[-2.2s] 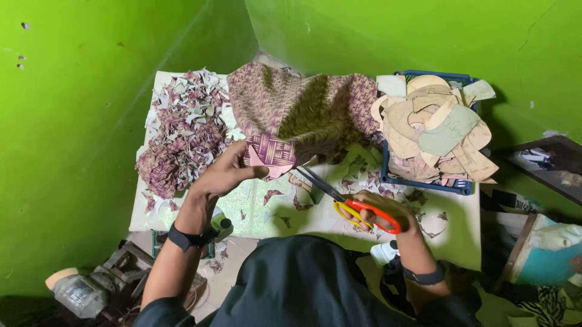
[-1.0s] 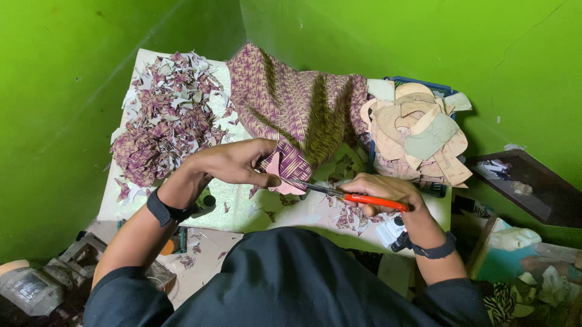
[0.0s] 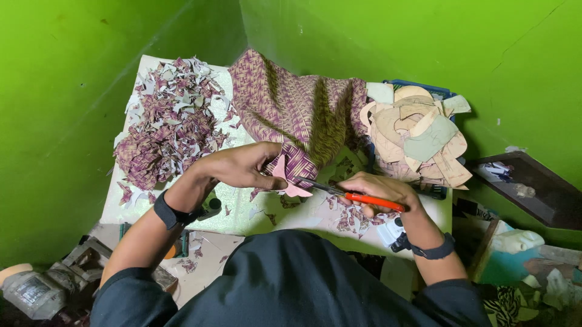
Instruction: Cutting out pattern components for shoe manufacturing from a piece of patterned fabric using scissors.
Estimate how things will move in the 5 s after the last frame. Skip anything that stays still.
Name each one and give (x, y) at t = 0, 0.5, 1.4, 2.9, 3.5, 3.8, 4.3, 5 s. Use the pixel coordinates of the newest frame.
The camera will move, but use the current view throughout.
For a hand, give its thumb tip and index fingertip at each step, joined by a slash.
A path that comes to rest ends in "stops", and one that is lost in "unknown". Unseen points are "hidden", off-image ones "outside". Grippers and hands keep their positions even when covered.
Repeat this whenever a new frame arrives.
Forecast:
scissors with orange and yellow handles: (344, 193) (341, 192) (338, 191) (322, 191) (323, 195) (318, 198) (290, 195) (268, 194)
purple and beige patterned fabric sheet: (298, 111) (298, 110) (298, 110) (298, 107) (304, 109) (301, 109) (271, 102) (251, 99)
pink pattern template with fabric piece: (288, 183) (288, 183) (298, 179) (308, 171) (312, 176) (309, 178) (281, 174) (258, 173)
left hand: (284, 187)/(271, 169) (285, 187)/(278, 171) (297, 186)/(297, 171) (307, 176)/(309, 154) (311, 181)/(309, 160) (308, 184)/(309, 159) (280, 180)/(282, 159) (256, 179)/(261, 149)
right hand: (351, 212)/(354, 204) (369, 220)/(348, 198) (366, 220)/(343, 199) (344, 214)/(324, 208) (352, 225)/(319, 209) (341, 225)/(315, 216) (298, 222)/(295, 219) (280, 221)/(271, 218)

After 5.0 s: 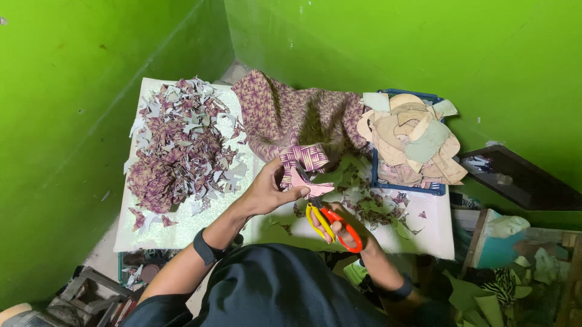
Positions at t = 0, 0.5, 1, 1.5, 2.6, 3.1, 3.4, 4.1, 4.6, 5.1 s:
scissors with orange and yellow handles: (318, 204) (315, 205) (313, 202) (317, 204) (324, 200) (326, 198) (323, 199) (323, 166) (310, 150) (293, 147)
purple and beige patterned fabric sheet: (297, 118) (296, 119) (295, 120) (296, 119) (294, 126) (293, 126) (292, 126) (282, 145) stops
pink pattern template with fabric piece: (308, 186) (305, 186) (305, 187) (302, 192) (290, 202) (269, 209) (265, 210) (250, 156) (251, 160) (238, 162)
left hand: (308, 192)/(308, 163) (302, 193)/(303, 166) (305, 193)/(305, 166) (299, 198)/(303, 167) (289, 208)/(300, 190) (263, 212)/(278, 192) (259, 212)/(275, 199) (249, 169)/(263, 130) (250, 167)/(238, 128) (227, 164)/(222, 140)
right hand: (342, 229)/(319, 226) (345, 227)/(315, 227) (337, 225)/(311, 225) (332, 223)/(318, 223) (349, 218)/(327, 214) (348, 219)/(339, 206) (353, 216)/(336, 206) (314, 192)/(319, 185) (273, 167)/(286, 158) (261, 161)/(276, 153)

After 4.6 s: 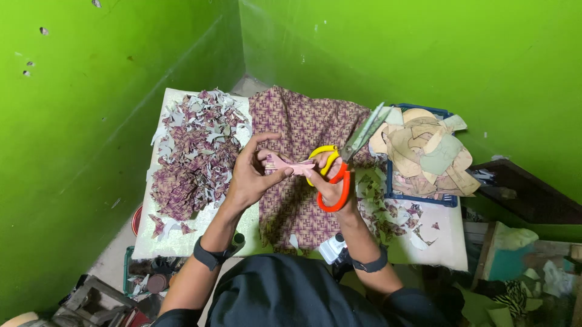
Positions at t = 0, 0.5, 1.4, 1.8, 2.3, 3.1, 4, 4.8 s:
scissors with orange and yellow handles: (345, 159) (330, 156) (334, 159) (329, 160) (322, 163) (324, 162) (309, 159) (306, 159)
pink pattern template with fabric piece: (289, 167) (276, 169) (280, 172) (281, 175) (276, 175) (276, 183) (275, 177) (269, 166)
left hand: (290, 173)/(280, 137) (267, 170)/(262, 148) (267, 175)/(264, 152) (274, 179)/(271, 154) (270, 181)/(272, 157) (268, 189)/(273, 163) (273, 182)/(273, 178) (271, 177)/(269, 165)
right hand: (307, 175)/(321, 166) (297, 169)/(312, 161) (301, 168)/(315, 161) (297, 169)/(313, 159) (294, 180)/(306, 167) (295, 179)/(307, 170) (285, 170)/(298, 162) (283, 170)/(295, 164)

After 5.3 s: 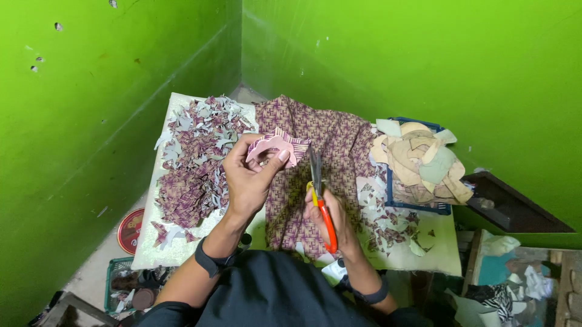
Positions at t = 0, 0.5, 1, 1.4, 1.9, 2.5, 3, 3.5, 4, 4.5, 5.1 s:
scissors with orange and yellow handles: (319, 197) (312, 201) (313, 202) (315, 201) (316, 198) (318, 188) (320, 185) (311, 200) (302, 205) stops
pink pattern template with fabric piece: (277, 146) (283, 152) (282, 152) (283, 152) (289, 154) (280, 152) (261, 157) (268, 154) (277, 160) (273, 160) (283, 163)
left hand: (283, 154)/(273, 144) (290, 161)/(281, 150) (289, 161)/(282, 148) (289, 160)/(281, 148) (296, 163)/(287, 150) (286, 162)/(280, 151) (266, 169)/(261, 155) (273, 167)/(267, 153) (282, 173)/(277, 158) (280, 173)/(274, 156) (290, 175)/(285, 163)
right hand: (314, 211)/(309, 198) (307, 216)/(301, 203) (309, 217)/(306, 210) (306, 216)/(310, 212) (312, 220)/(307, 207) (305, 199)/(315, 204) (313, 198)/(320, 193) (303, 212)/(304, 209) (302, 226)/(300, 218) (302, 227)/(305, 224) (302, 223)/(302, 215)

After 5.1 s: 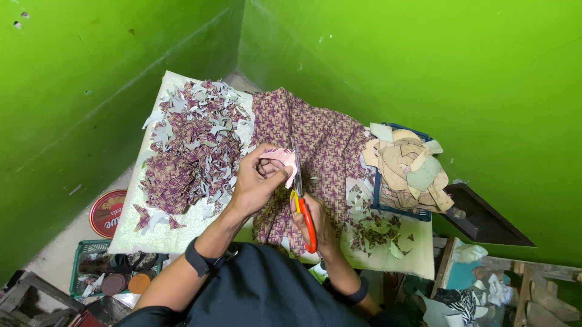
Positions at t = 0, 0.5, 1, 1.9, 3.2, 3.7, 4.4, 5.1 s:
scissors with orange and yellow handles: (300, 197) (301, 196) (303, 199) (332, 182) (333, 181) (340, 178) (309, 202) (303, 206)
pink pattern template with fabric piece: (284, 157) (282, 156) (285, 161) (290, 181) (293, 188) (295, 187) (285, 166) (285, 169)
left hand: (290, 170)/(286, 158) (287, 169)/(283, 154) (287, 176)/(285, 163) (289, 196)/(289, 184) (293, 190)/(292, 189) (294, 191)/(291, 187) (283, 171)/(278, 156) (284, 177)/(279, 160)
right hand: (299, 218)/(295, 211) (293, 213)/(297, 215) (306, 222)/(297, 214) (305, 196)/(313, 192) (303, 195)/(315, 192) (310, 191)/(320, 190) (307, 227)/(300, 210) (305, 234)/(299, 219)

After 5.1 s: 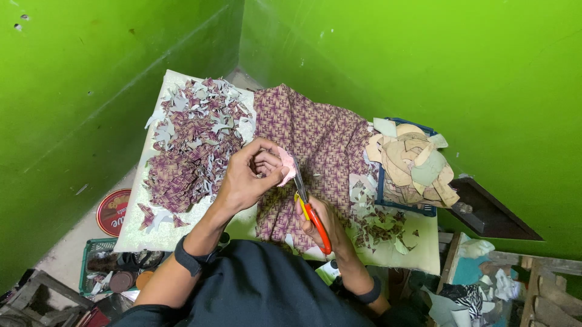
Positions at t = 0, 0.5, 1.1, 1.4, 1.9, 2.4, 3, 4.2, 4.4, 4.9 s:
scissors with orange and yellow handles: (306, 201) (306, 201) (307, 197) (316, 187) (330, 218) (360, 217) (362, 230) (350, 221) stops
pink pattern template with fabric piece: (286, 163) (285, 165) (291, 167) (284, 176) (288, 198) (342, 199) (379, 207) (242, 202) (211, 193) (180, 176)
left hand: (286, 172)/(281, 155) (284, 172)/(279, 157) (292, 175)/(287, 159) (283, 180)/(283, 171) (290, 200)/(289, 197) (344, 202)/(340, 201) (380, 208)/(372, 205) (233, 201)/(231, 191) (191, 196)/(188, 187) (151, 174)/(148, 166)
right hand: (307, 229)/(302, 214) (307, 228)/(305, 219) (307, 222)/(303, 216) (305, 193)/(315, 198) (329, 231)/(337, 218) (358, 228)/(363, 225) (361, 223)/(363, 226) (248, 196)/(248, 193) (223, 185)/(223, 184) (189, 167)/(190, 166)

